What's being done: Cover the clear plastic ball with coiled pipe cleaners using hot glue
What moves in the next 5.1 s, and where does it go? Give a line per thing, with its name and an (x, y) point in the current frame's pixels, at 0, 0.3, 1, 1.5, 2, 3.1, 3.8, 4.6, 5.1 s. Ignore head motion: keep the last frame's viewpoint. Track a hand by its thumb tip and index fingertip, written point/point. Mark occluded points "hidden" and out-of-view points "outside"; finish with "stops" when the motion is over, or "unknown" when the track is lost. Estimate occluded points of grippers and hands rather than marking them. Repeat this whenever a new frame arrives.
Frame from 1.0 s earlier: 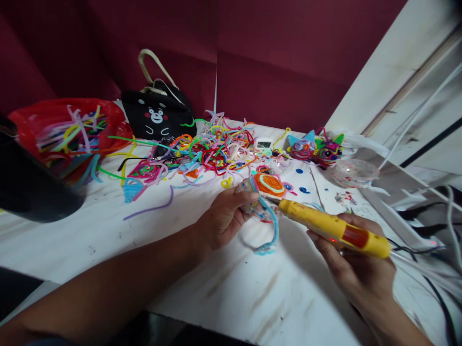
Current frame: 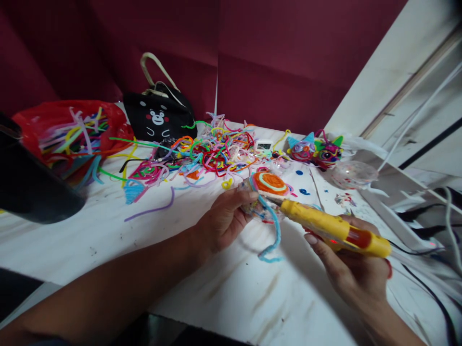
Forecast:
yellow hot glue gun: (333, 231) (336, 231) (335, 230) (341, 227) (333, 225) (335, 224) (337, 221) (330, 223) (327, 225)
left hand: (260, 195)/(260, 187) (255, 192)/(255, 185) (260, 195)/(262, 186) (256, 190)/(254, 186) (257, 193)/(253, 192) (254, 188)/(251, 183) (251, 185)/(250, 178) (257, 191)/(256, 183) (260, 194)/(262, 181)
right hand: (311, 238)/(328, 231) (312, 236)/(334, 225) (310, 238)/(332, 233) (311, 239)/(334, 222) (307, 235)/(316, 224) (308, 234)/(322, 221) (311, 231)/(314, 223) stops

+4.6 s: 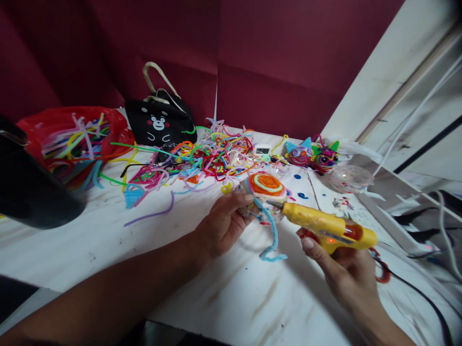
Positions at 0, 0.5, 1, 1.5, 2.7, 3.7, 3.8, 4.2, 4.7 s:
right hand: (303, 238)/(311, 227) (301, 240)/(311, 228) (303, 240)/(316, 227) (309, 237)/(311, 227) (302, 237)/(302, 232) (301, 238)/(305, 227) (303, 236)/(306, 227) stops

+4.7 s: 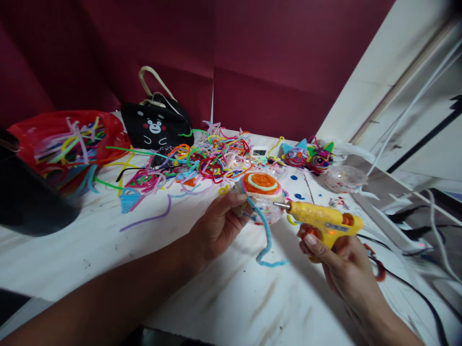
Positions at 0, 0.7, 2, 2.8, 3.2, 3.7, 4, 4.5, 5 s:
yellow hot glue gun: (325, 220) (323, 219) (323, 220) (320, 224) (318, 226) (317, 228) (319, 228) (327, 226) (326, 219)
left hand: (248, 195)/(247, 189) (249, 195)/(248, 190) (251, 197)/(252, 186) (255, 201)/(257, 187) (260, 205)/(262, 188) (262, 206)/(263, 192) (257, 203)/(258, 187) (250, 197)/(249, 189) (248, 195)/(249, 188)

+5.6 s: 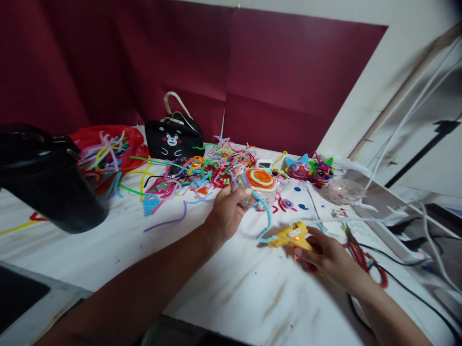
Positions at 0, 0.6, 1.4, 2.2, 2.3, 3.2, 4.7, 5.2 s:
clear plastic ball with coiled pipe cleaners: (256, 187) (262, 196) (270, 202) (270, 207) (270, 207) (276, 211) (275, 207) (277, 204)
yellow hot glue gun: (292, 237) (283, 245) stops
left hand: (253, 190)/(251, 184) (268, 201)/(261, 185) (276, 207)/(276, 191) (271, 204)/(268, 191) (271, 204)/(268, 189) (270, 204)/(273, 195) (262, 190)/(277, 192) (276, 202)/(275, 187)
right hand: (294, 245)/(295, 233) (271, 230)/(281, 222) (281, 209)/(286, 217) (282, 215)/(286, 218) (282, 215)/(287, 218) (292, 225)/(295, 225) (289, 221)/(289, 196) (286, 219)/(289, 198)

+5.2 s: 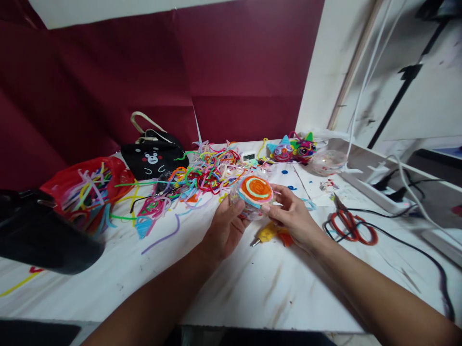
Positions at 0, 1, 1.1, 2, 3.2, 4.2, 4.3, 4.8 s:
clear plastic ball with coiled pipe cleaners: (252, 197) (249, 199) (250, 199) (240, 194) (227, 189) (245, 199) stops
yellow hot glue gun: (271, 234) (271, 234) (271, 234) (271, 234) (283, 219) (309, 211) (308, 211) (300, 217)
left hand: (246, 197)/(247, 182) (254, 204)/(250, 189) (254, 204)/(251, 189) (241, 194)/(240, 186) (226, 187)/(223, 184) (243, 198)/(242, 194) (244, 198)/(242, 194) (246, 199)/(248, 194)
right hand: (260, 210)/(265, 187) (259, 208)/(266, 194) (259, 207)/(267, 195) (290, 217)/(283, 215) (304, 232)/(295, 222) (293, 224)/(304, 211) (293, 224)/(305, 210) (290, 232)/(300, 214)

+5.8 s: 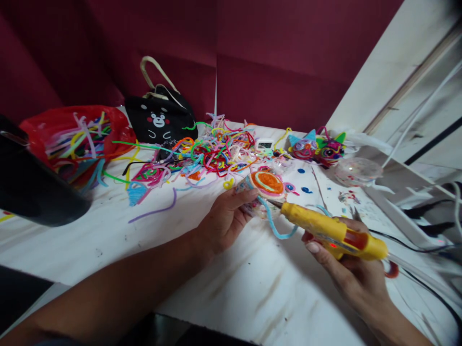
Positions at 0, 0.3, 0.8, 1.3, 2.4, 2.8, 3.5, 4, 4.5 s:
yellow hot glue gun: (331, 232) (328, 232) (330, 233) (342, 229) (337, 229) (340, 229) (343, 228) (335, 231) (334, 231)
left hand: (260, 190)/(258, 181) (262, 193)/(262, 183) (258, 191)/(257, 179) (253, 187)/(254, 171) (255, 190)/(256, 176) (254, 187)/(255, 171) (254, 188)/(255, 172) (259, 192)/(257, 187) (258, 191)/(255, 186)
right hand: (308, 245)/(325, 227) (306, 245)/(323, 228) (308, 245)/(323, 228) (315, 242)/(324, 230) (309, 243)/(317, 231) (313, 241)/(321, 231) (316, 243)/(318, 234) stops

